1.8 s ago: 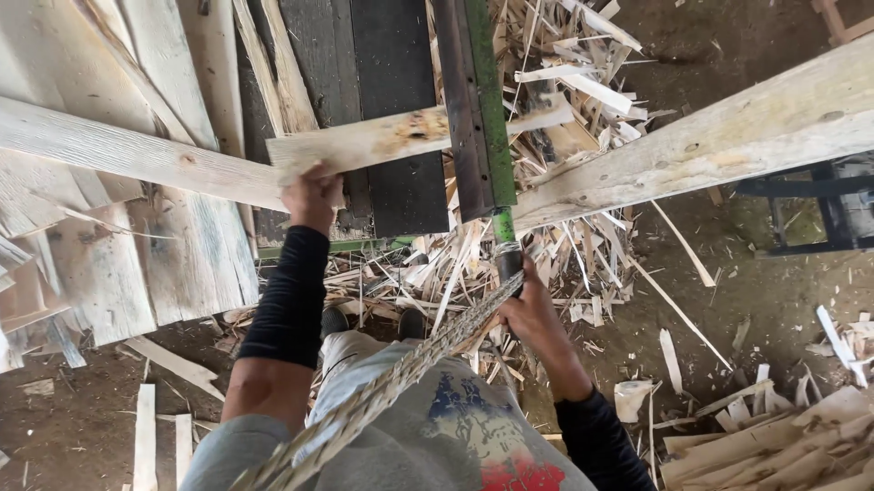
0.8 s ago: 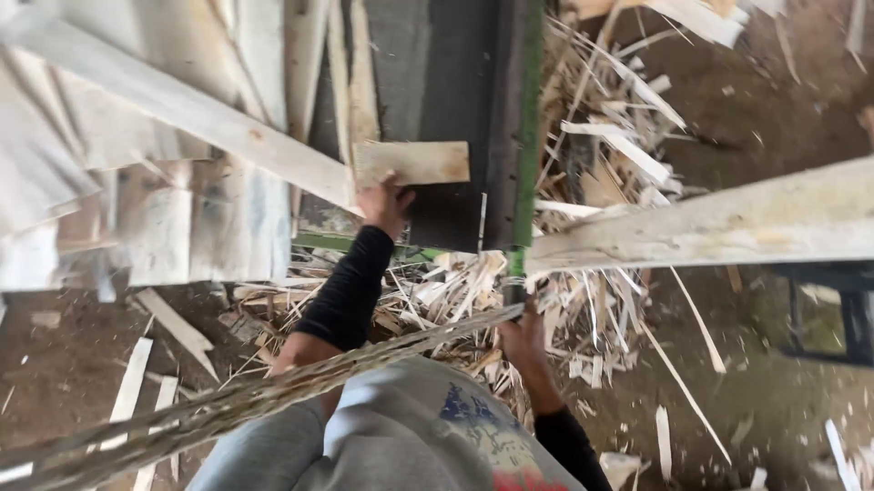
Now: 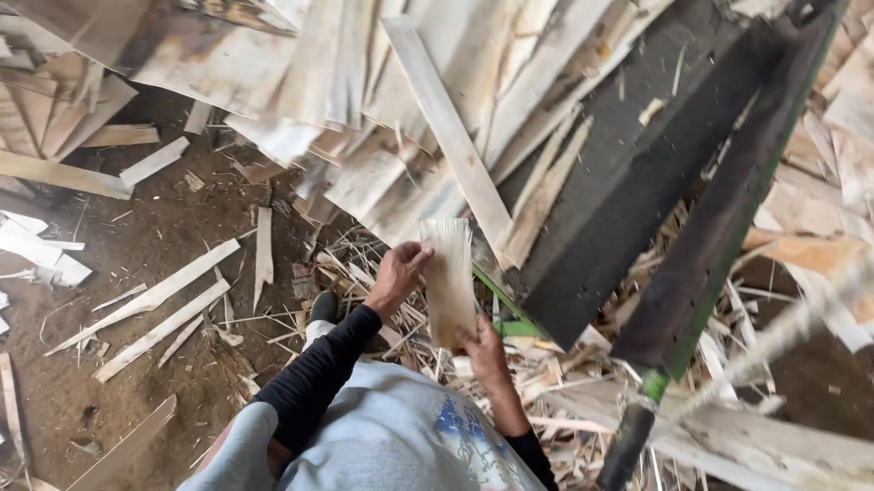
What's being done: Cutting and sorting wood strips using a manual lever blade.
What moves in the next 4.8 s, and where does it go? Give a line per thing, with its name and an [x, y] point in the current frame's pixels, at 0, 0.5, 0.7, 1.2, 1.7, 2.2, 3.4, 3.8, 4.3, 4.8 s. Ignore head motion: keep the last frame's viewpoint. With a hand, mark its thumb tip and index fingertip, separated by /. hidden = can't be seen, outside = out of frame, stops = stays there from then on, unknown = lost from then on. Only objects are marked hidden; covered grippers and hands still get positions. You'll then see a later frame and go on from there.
short wide wood piece: [449, 282] [389, 155] [358, 151] [327, 139] [329, 158] [327, 156] [353, 180] [350, 178] [210, 32] hidden
long pale wood strip: hidden [337, 23] [337, 23] outside outside outside [274, 7] outside outside outside
bunch of long wood strips: hidden [391, 26] [391, 26] [370, 19] [374, 11] [384, 12] [388, 36] [396, 10] outside outside
left hand: [430, 251]/[430, 261] [355, 163]/[329, 143] [348, 155]/[323, 137] [318, 133]/[332, 144] [305, 120]/[340, 141] [312, 140]/[334, 146] [284, 135]/[294, 128] [268, 142]/[271, 114] [248, 133]/[272, 125] [263, 118]/[274, 104]
right hand: [455, 329]/[458, 316] [407, 196]/[407, 192] [372, 185]/[398, 170] [335, 176]/[371, 168] [331, 187]/[347, 172] [332, 177]/[340, 163] [354, 206]/[358, 200] [349, 211]/[359, 197] [246, 97]/[228, 73] [290, 118]/[334, 97]

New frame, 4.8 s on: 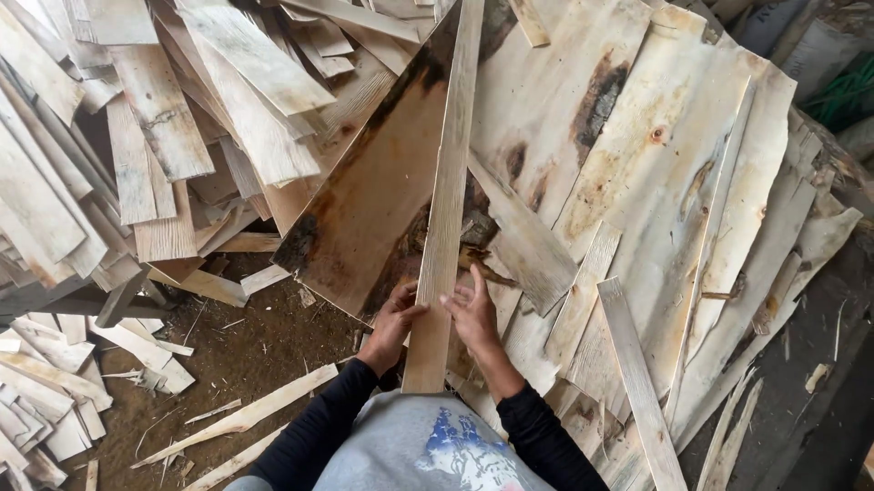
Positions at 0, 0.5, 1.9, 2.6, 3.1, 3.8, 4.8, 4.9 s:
long pale wood strip: [448, 191] [476, 205] [429, 208] [238, 314] outside hidden hidden hidden
medium wood strip with small knot: [639, 385] [639, 385] [639, 385] [639, 385] [639, 385] [639, 385] [650, 367] [661, 358]
left hand: [424, 303]/[427, 283] [473, 251]/[447, 232] [426, 207]/[416, 171] [223, 289]/[199, 276] [44, 475]/[97, 433] [354, 386]/[363, 387] [494, 382]/[489, 373] [511, 388]/[505, 375]
right hand: [442, 296]/[477, 268] [447, 329]/[444, 321] [472, 394]/[473, 377] [437, 422]/[434, 410] [145, 445]/[150, 390] [395, 429]/[393, 400] [666, 430]/[666, 418] [665, 419]/[666, 412]

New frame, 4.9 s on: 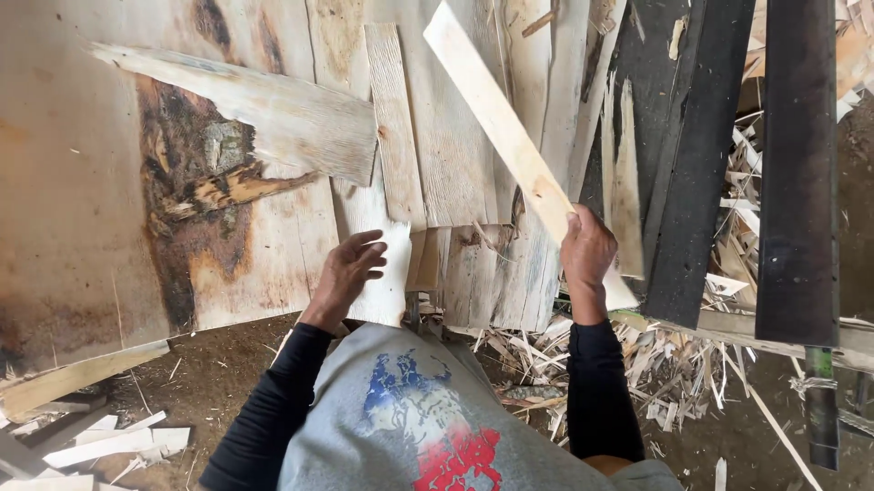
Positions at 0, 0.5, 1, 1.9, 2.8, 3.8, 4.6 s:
medium wood strip with small knot: [522, 153] [293, 172] outside hidden hidden hidden hidden
jagged tapered veneer piece: [273, 112] [273, 112] [273, 112] [237, 95] [276, 221] [277, 240] [328, 234]
left hand: [380, 246]/[381, 234] [360, 212]/[358, 203] outside [311, 277]/[299, 248] [296, 247]/[300, 231] [300, 280]/[300, 257] [320, 293]/[325, 283]
right hand: [569, 216]/[570, 208] [430, 282]/[431, 279] [131, 258]/[105, 183] [335, 171]/[334, 125] [378, 256]/[377, 245] [358, 290]/[366, 268] [375, 298]/[384, 279]

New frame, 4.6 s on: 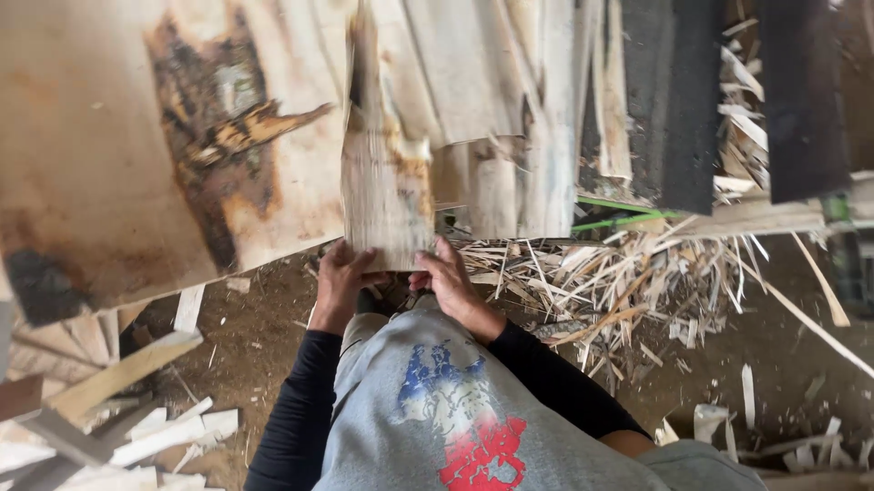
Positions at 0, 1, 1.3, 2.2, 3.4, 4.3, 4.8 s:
green lever blade with black handle: [806, 89] [806, 89] [806, 89] [806, 89] [814, 149] [783, 140] outside
jagged tapered veneer piece: [386, 170] outside hidden hidden hidden hidden hidden
long thin wood strip: [514, 39] [514, 39] [514, 39] [547, 34] [508, 139] [473, 117] [433, 180]
left hand: [371, 248]/[371, 241] [552, 274]/[541, 269] [527, 254]/[516, 243] [522, 117]/[523, 121] [586, 147]/[583, 141] [584, 145]/[578, 141] [547, 240]/[536, 231]
right hand: [419, 251]/[421, 235] [810, 188]/[807, 159] [596, 225]/[608, 199] [586, 273]/[575, 254] [806, 326]/[810, 294] [732, 303]/[743, 285] [605, 281]/[598, 270]

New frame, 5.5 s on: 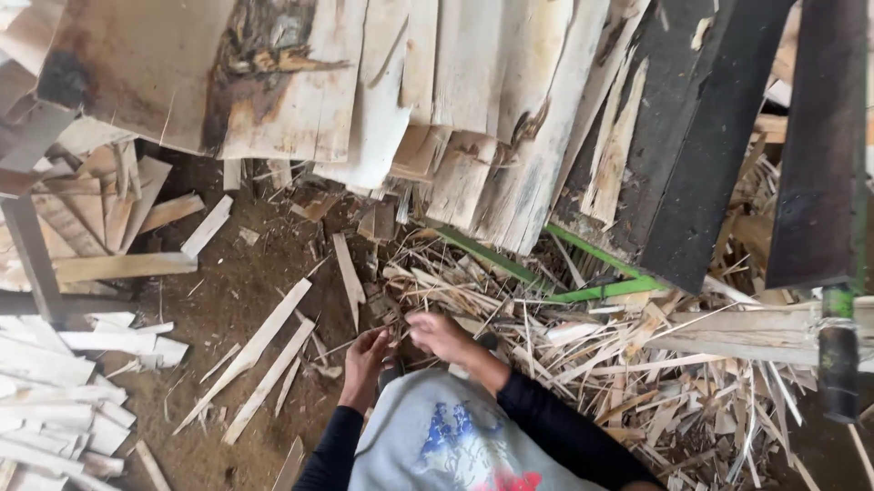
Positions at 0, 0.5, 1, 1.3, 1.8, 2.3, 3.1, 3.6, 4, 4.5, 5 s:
short narrow wood strip: [421, 57] [421, 57] [426, 47] [453, 57] [351, 143] hidden hidden hidden hidden hidden hidden
left hand: [381, 330]/[388, 329] [435, 224]/[427, 213] [439, 116]/[418, 110] [449, 123]/[442, 131] [366, 221]/[378, 214] [247, 208]/[249, 197] [204, 165]/[231, 163] [78, 39]/[105, 67] [44, 76]/[63, 74] outside [18, 27]/[41, 34]
right hand: [411, 335]/[407, 322] [493, 335]/[489, 328] [510, 298]/[506, 291] [507, 280]/[503, 270] [399, 229]/[393, 220] [290, 230]/[270, 218] [297, 40]/[295, 35] outside [37, 28]/[67, 35] outside outside

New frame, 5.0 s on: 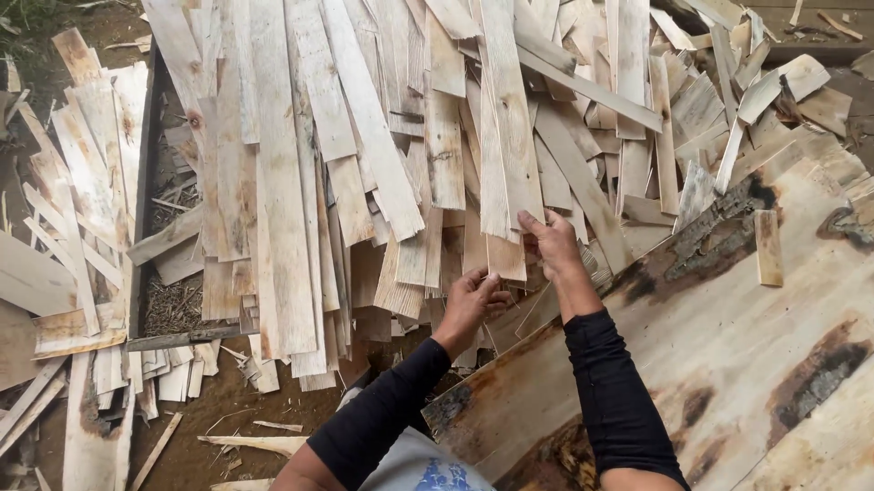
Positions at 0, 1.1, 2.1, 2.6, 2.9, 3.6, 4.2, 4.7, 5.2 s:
bunch of long wood strips: [505, 116] [502, 146] [502, 146] hidden hidden hidden hidden hidden hidden
large veneer sheet with dark bark patches: [696, 348] [696, 348] outside outside outside outside outside outside outside
small rectangular wood offcut: [767, 247] [767, 247] hidden hidden hidden outside outside outside outside
left hand: [495, 273]/[499, 269] [525, 443]/[534, 400] outside/[565, 448] [534, 458]/[531, 441] [537, 484]/[543, 474] [498, 469]/[501, 458] [506, 426]/[488, 423] [495, 463]/[488, 461] outside
right hand: [521, 215]/[532, 208] [554, 397]/[585, 372] outside outside outside outside outside outside outside

